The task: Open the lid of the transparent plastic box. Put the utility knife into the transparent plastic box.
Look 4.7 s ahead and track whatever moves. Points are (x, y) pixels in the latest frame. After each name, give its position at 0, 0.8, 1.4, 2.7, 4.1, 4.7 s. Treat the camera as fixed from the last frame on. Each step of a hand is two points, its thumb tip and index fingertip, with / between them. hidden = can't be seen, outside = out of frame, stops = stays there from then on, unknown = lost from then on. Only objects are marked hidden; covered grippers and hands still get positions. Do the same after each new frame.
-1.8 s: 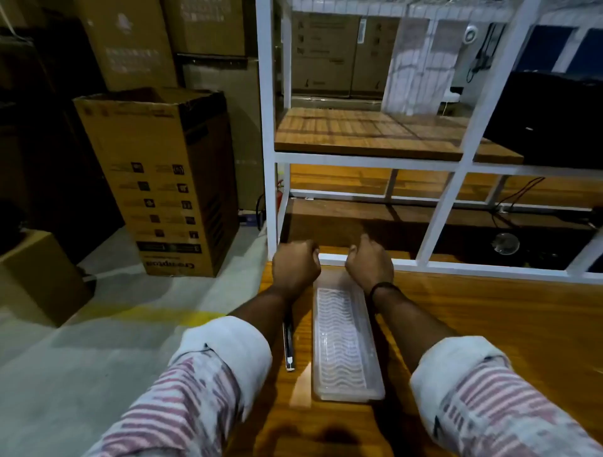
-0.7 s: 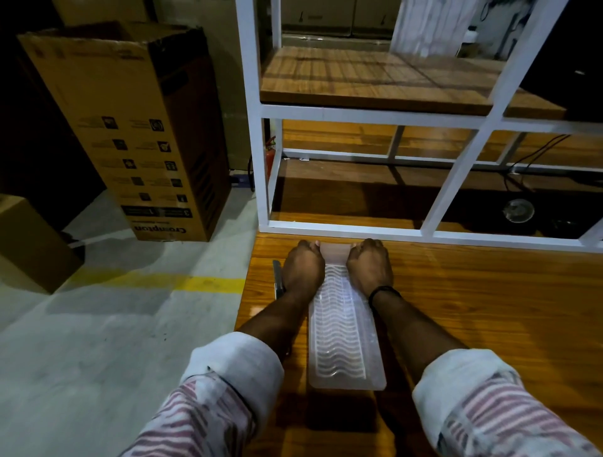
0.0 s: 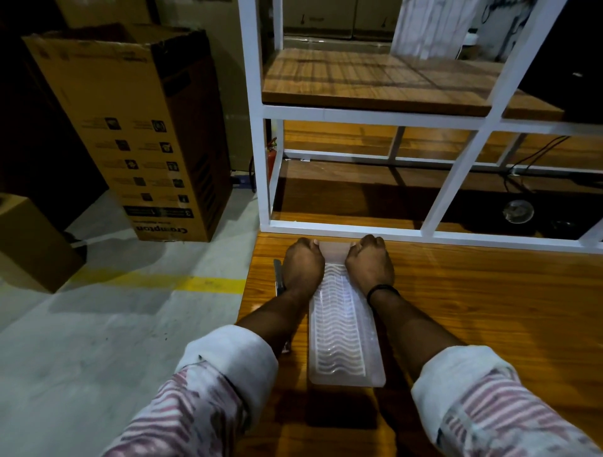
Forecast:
transparent plastic lid: (343, 308) (341, 308) (342, 311) (341, 310) (407, 323) (407, 322)
left hand: (314, 236)/(315, 247) (322, 277)/(322, 274) (319, 308)/(323, 302) (307, 302)/(323, 298) (300, 311)/(273, 302) (286, 309)/(280, 313)
right hand: (354, 242)/(363, 242) (358, 269)/(367, 274) (357, 303)/(373, 295) (304, 317)/(345, 311) (420, 320)/(438, 313) (404, 321)/(422, 298)

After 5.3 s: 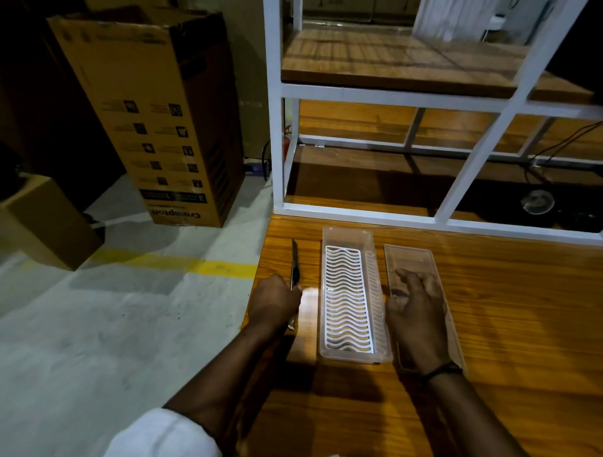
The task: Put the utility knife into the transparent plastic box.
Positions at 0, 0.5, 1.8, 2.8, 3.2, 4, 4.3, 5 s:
utility knife: (294, 282) (342, 260) (357, 269) (353, 271) stops
left hand: (300, 282)/(290, 294) (347, 257)/(341, 270) (367, 323)/(354, 247) (370, 314)/(347, 249) (364, 310)/(342, 246) (359, 313)/(344, 248) (357, 308)/(344, 248) (349, 298)/(335, 253)
right hand: (391, 298)/(396, 273) (356, 251)/(344, 253) (362, 257)/(349, 259) (358, 269)/(346, 252) (352, 277)/(348, 254) (352, 285)/(354, 260) stops

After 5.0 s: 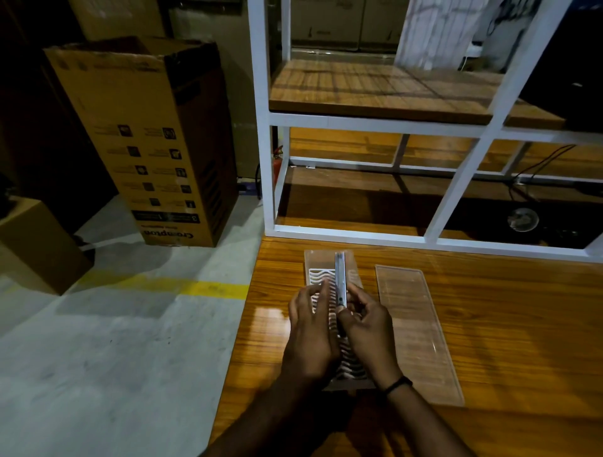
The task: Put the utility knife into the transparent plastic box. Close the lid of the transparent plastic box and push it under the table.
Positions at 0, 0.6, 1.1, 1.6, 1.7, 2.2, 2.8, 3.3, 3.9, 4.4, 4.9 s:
transparent plastic lid: (414, 329) (414, 329) (414, 329) (413, 329) (415, 329) (405, 311) (347, 308) (343, 313) (340, 316) (341, 317) (340, 311)
utility knife: (341, 294) (333, 316) stops
left hand: (339, 323)/(325, 276) (322, 310)/(315, 284) (325, 309)/(316, 284) (324, 311)/(318, 286) (324, 314)/(316, 287) (324, 312)/(316, 288) (319, 318)/(315, 286) (313, 311)/(308, 291) (319, 309)/(316, 314) (326, 358)/(314, 399) (322, 360)/(310, 378)
right hand: (342, 311)/(342, 282) (328, 316)/(326, 299) (327, 319)/(333, 299) (385, 341)/(431, 327) (383, 344)/(435, 327) (398, 305)/(392, 299) (317, 313)/(341, 286) (318, 325)/(343, 293) (342, 312)/(365, 294) (368, 356)/(382, 408) (366, 362)/(384, 396)

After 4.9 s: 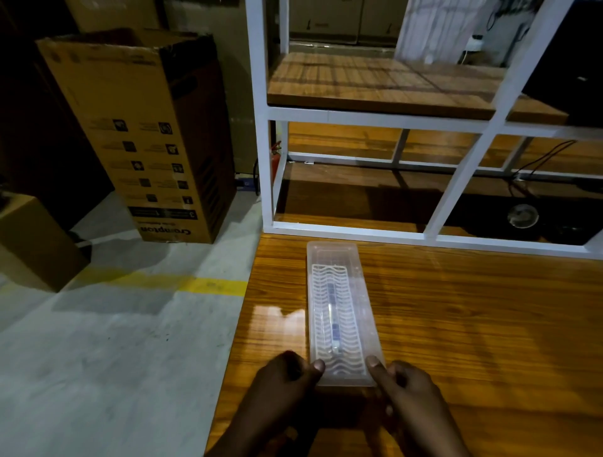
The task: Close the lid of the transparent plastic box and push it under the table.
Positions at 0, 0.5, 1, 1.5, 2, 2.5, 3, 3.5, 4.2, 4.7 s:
left hand: (322, 358)/(310, 377) (327, 397)/(317, 322) (323, 375)/(324, 335) (324, 372)/(319, 346) (321, 368)/(308, 347) (320, 271)/(316, 245) (321, 264)/(314, 236) stops
right hand: (366, 360)/(385, 395) (364, 373)/(369, 355) (362, 391)/(368, 370) (368, 373)/(372, 376) (374, 371)/(381, 369) (345, 268)/(350, 245) (339, 254)/(346, 237) (328, 292)/(340, 265) (307, 335)/(337, 288) (301, 356)/(324, 300)

